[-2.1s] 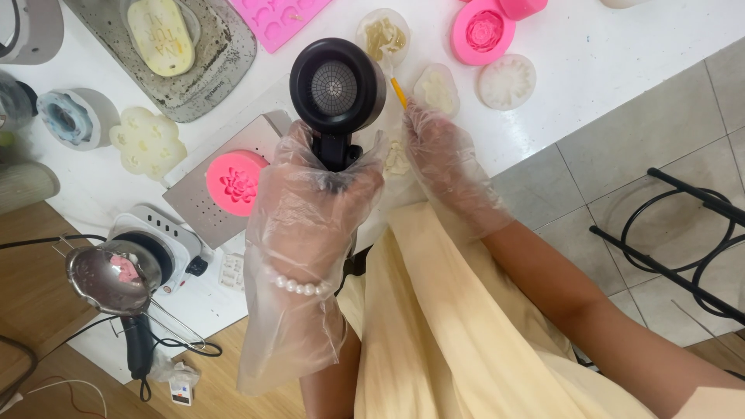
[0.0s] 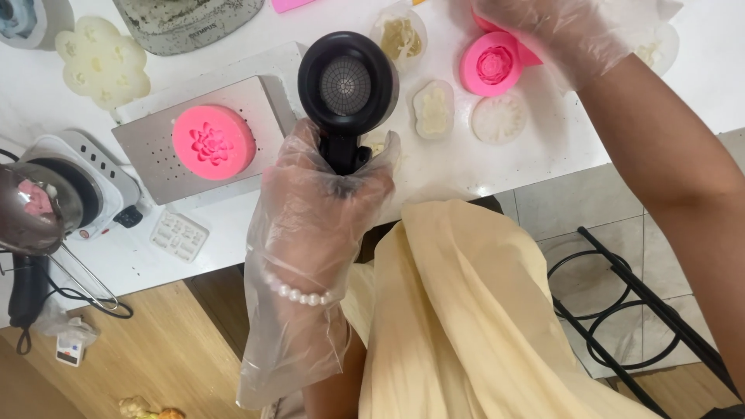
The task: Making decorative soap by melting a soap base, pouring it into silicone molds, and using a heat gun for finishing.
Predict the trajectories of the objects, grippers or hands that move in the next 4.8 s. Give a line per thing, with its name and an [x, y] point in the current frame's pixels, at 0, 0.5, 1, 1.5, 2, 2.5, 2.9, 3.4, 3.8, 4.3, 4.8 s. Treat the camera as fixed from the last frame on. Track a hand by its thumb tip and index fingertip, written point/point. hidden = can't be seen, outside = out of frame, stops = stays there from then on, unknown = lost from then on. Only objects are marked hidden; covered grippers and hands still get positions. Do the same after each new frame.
black heat gun: [346, 93] [340, 98] [340, 97] [342, 101] [341, 105] [342, 104] [347, 102] [346, 102] [362, 106] [370, 112] [366, 113]
small yellow-handled spatula: hidden hidden [446, 32] [429, 20] [425, 29] [429, 35] [434, 31] [454, 4] [459, 75] [438, 80] [439, 78]
left hand: [397, 150]/[360, 126] [397, 150]/[362, 131] [394, 149]/[361, 125] [396, 154]/[362, 132] [394, 158]/[360, 136] [393, 157]/[361, 130] [400, 157]/[366, 135] [399, 158]/[363, 139] [411, 163]/[378, 140] [416, 171]/[383, 147] [409, 175]/[381, 143]

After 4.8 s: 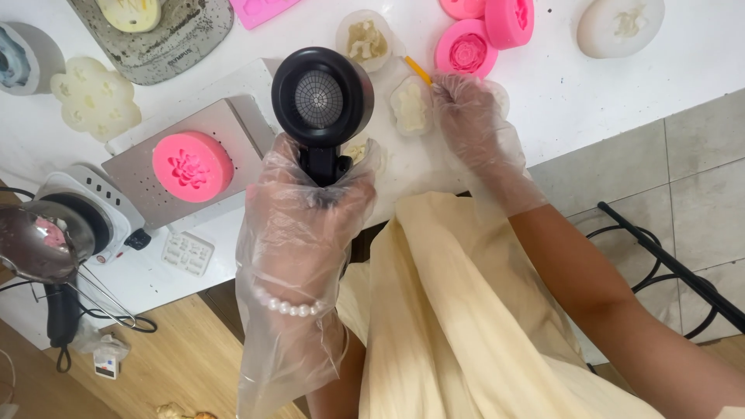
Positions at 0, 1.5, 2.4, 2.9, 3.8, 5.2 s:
black heat gun: [321, 108] [302, 117] [320, 122] [329, 135] [321, 165] [265, 191]
small yellow-handled spatula: [416, 69] [414, 54] [407, 97] [421, 120] [401, 124] [402, 84]
left hand: [370, 165]/[342, 137] [352, 163]/[321, 159] [368, 182]/[333, 165] [384, 184]/[350, 170] [380, 204]/[347, 182] [339, 224]/[315, 194]
right hand: [438, 89]/[436, 77] [443, 80]/[440, 55] [438, 121]/[430, 95] [444, 139]/[441, 125] [433, 148]/[430, 128] [436, 115]/[431, 90]

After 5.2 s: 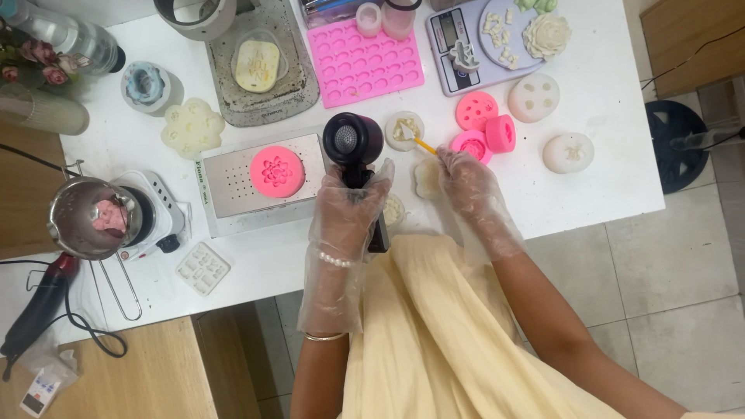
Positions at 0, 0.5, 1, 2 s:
black heat gun: [352, 145] [361, 142] [373, 139] [378, 139]
small yellow-handled spatula: [424, 144] [433, 138] [443, 151] [478, 151]
left hand: [392, 173]/[377, 160] [397, 173]/[380, 159] [407, 172]/[389, 158] [413, 169]/[394, 158]
right hand: [443, 165]/[440, 153] [452, 158]/[451, 143] [454, 166]/[455, 170] [492, 172]/[493, 164]

